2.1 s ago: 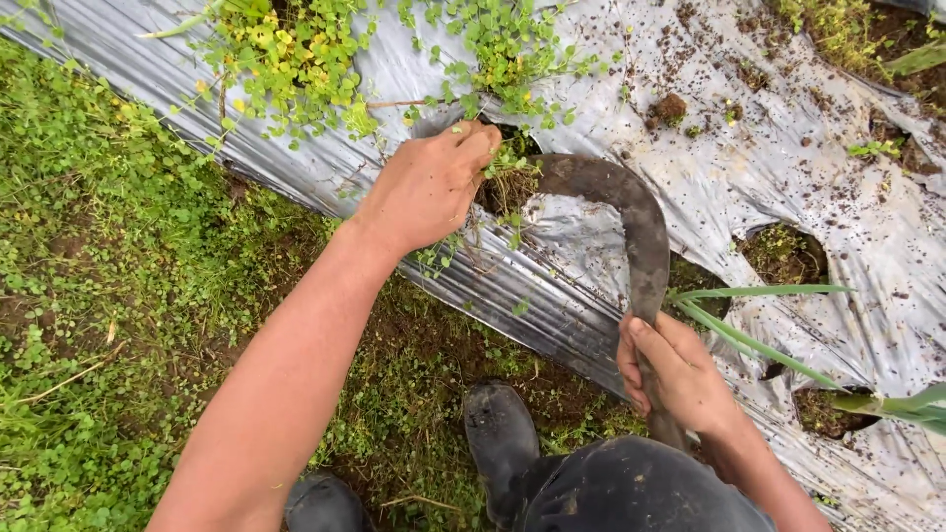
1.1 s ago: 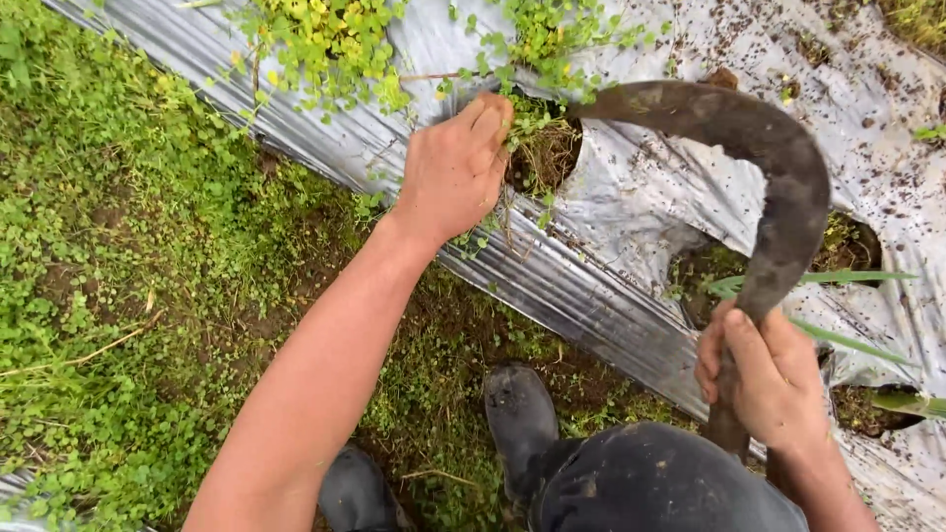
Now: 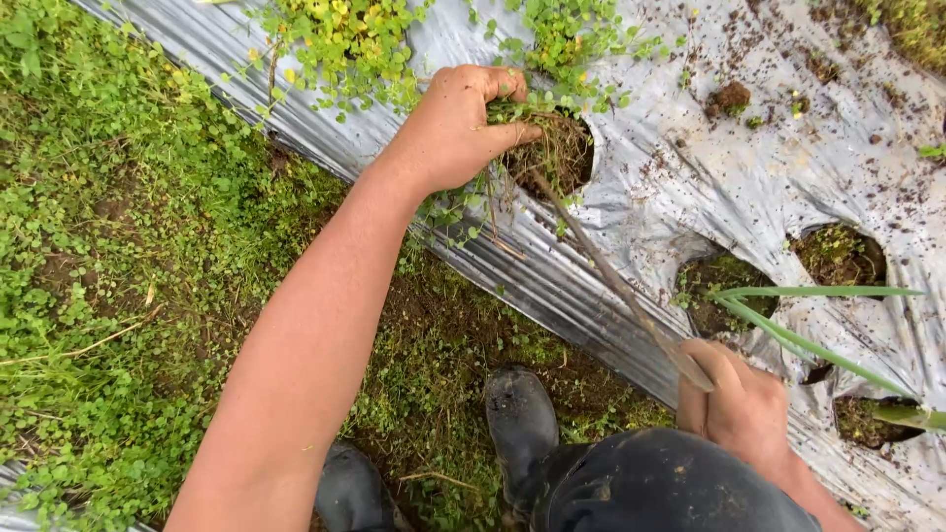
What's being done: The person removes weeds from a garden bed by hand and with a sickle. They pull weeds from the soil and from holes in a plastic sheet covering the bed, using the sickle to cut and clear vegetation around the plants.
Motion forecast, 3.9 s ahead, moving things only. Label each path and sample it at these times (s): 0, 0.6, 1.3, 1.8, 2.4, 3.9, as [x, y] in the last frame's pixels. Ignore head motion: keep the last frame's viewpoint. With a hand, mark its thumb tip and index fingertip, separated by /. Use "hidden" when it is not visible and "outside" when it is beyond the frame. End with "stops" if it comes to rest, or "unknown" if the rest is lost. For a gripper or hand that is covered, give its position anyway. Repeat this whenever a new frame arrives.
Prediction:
curved sickle with wooden handle: [628, 300] [685, 267] [721, 234] [685, 242] [668, 241] [652, 256]
leafy weed clump with brown roots: [541, 145] [539, 135] [546, 174] [544, 172] [546, 177] [564, 188]
left hand: [539, 131]/[520, 107] [536, 123]/[516, 103] [519, 197]/[535, 185] [527, 199]/[542, 195] [539, 199]/[539, 204] [545, 213]/[559, 210]
right hand: [687, 366]/[681, 352] [697, 356]/[691, 340] [679, 320]/[663, 332] [678, 322]/[675, 325] [668, 322]/[659, 323] [661, 325]/[658, 322]

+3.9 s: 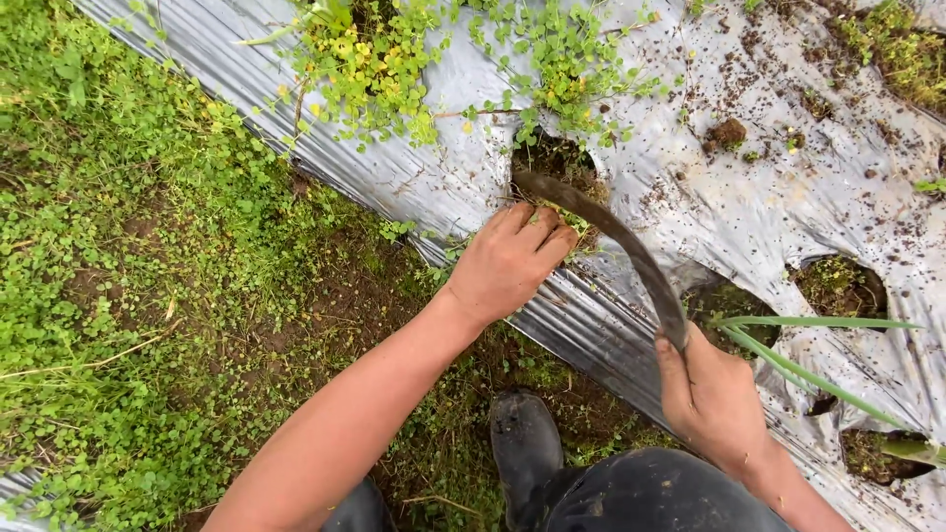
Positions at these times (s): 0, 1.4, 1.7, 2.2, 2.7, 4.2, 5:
curved sickle with wooden handle: [655, 281] [777, 287] [825, 291] [787, 301] [448, 283] [426, 322] [481, 359]
leafy weed clump with brown roots: [569, 214] [561, 164] [595, 109] [554, 122] [319, 298] [393, 420] [393, 420]
left hand: [551, 238]/[564, 235] [537, 183]/[532, 172] [577, 121]/[545, 39] [506, 140]/[514, 80] [282, 303]/[285, 278] [345, 341]/[359, 347] [466, 228]/[480, 187]
right hand: [664, 348]/[661, 345] [700, 357]/[684, 356] [707, 362]/[690, 355] [676, 374]/[660, 360] [478, 330]/[484, 344] [457, 369]/[459, 344] [559, 146]/[594, 85]

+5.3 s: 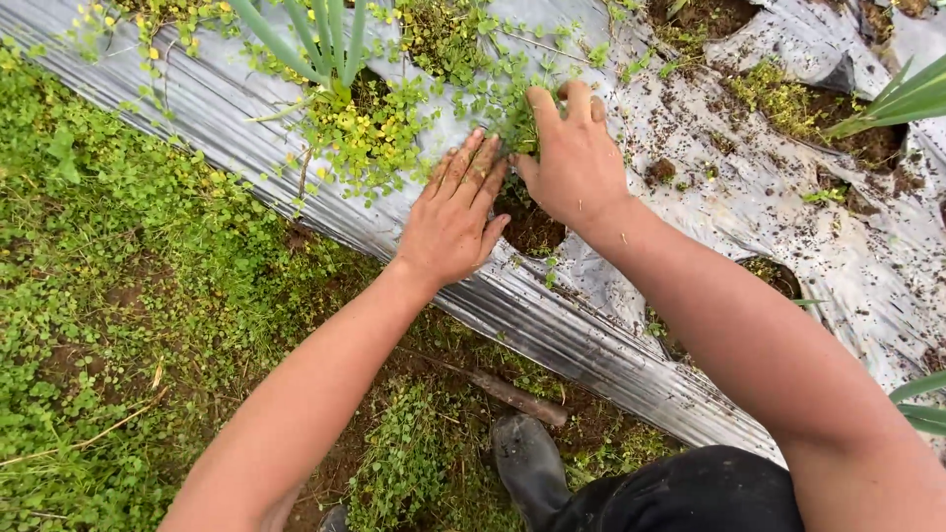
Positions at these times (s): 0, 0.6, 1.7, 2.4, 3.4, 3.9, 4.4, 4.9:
bunch of small green clover-like weeds: [520, 115] [511, 121] [540, 114] [526, 113] [529, 113] [557, 134] [536, 117] [522, 105]
left hand: [512, 218]/[505, 160] [509, 212]/[499, 151] [504, 210]/[502, 146] [506, 213]/[513, 145] [520, 216]/[521, 141] stops
right hand: [523, 162]/[533, 107] [511, 157]/[524, 105] [555, 102]/[546, 102] [534, 142]/[553, 142] [539, 142]/[563, 146] [559, 130]/[568, 141] [559, 154]/[563, 140] [528, 144]/[542, 150]

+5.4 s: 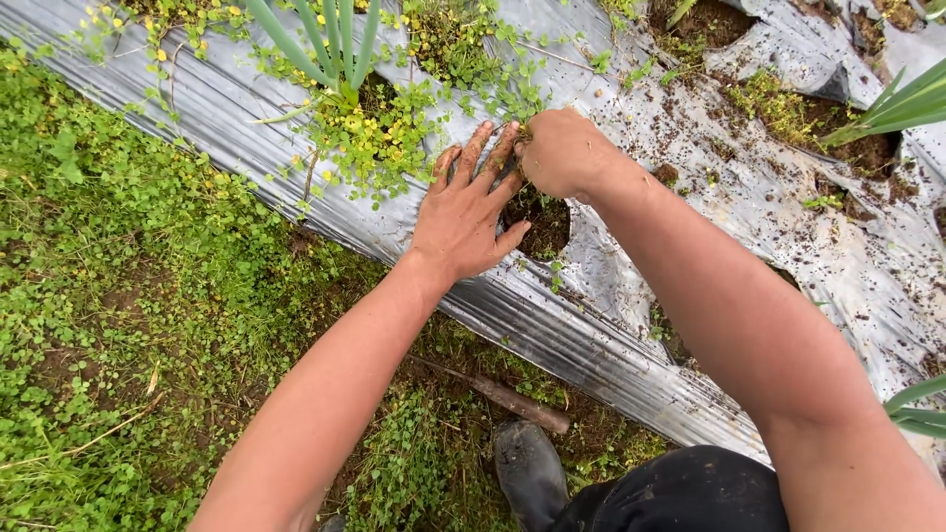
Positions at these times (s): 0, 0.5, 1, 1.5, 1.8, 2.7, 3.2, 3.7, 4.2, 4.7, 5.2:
bunch of small green clover-like weeds: [520, 115] [504, 135] [500, 104] [506, 142] [563, 56] [543, 111] [564, 133] [542, 148] [551, 65] [472, 57] [597, 39]
left hand: [535, 223]/[527, 165] [539, 221]/[525, 170] [526, 218]/[516, 167] [520, 214]/[520, 168] [519, 217]/[519, 167] [524, 218]/[521, 145] [522, 220]/[530, 148] [532, 216]/[528, 155] [512, 177]/[488, 137] [486, 132]/[466, 73] [510, 127]/[496, 80]
right hand: [533, 149]/[537, 152] [513, 129]/[509, 135] [504, 151]/[508, 107] [536, 141]/[503, 140] [573, 73]/[545, 44] [542, 125]/[533, 113] [557, 154]/[559, 114] [553, 179]/[534, 159] [556, 82]/[545, 57] [493, 84]/[478, 76] [589, 59]/[597, 45]

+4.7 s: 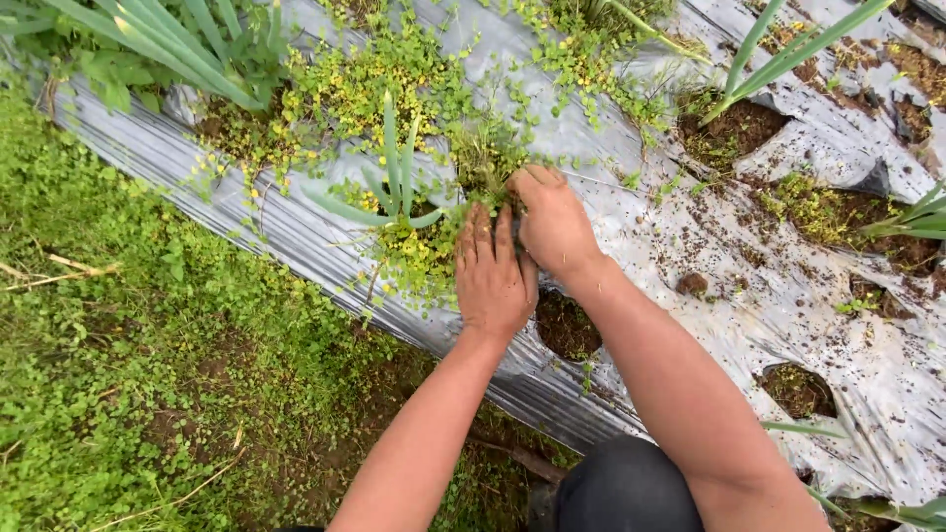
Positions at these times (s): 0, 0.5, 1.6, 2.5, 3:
bunch of small green clover-like weeds: [510, 180] [625, 163] [632, 108] [650, 101] [679, 89]
left hand: [523, 251]/[505, 205] [544, 248]/[532, 205] [555, 254]/[564, 199] [611, 199]/[601, 159] [603, 200]/[596, 165]
right hand: [529, 203]/[515, 196] [618, 182]/[625, 167] [660, 129]/[648, 111] [656, 128]/[647, 97] [679, 82]/[684, 72]

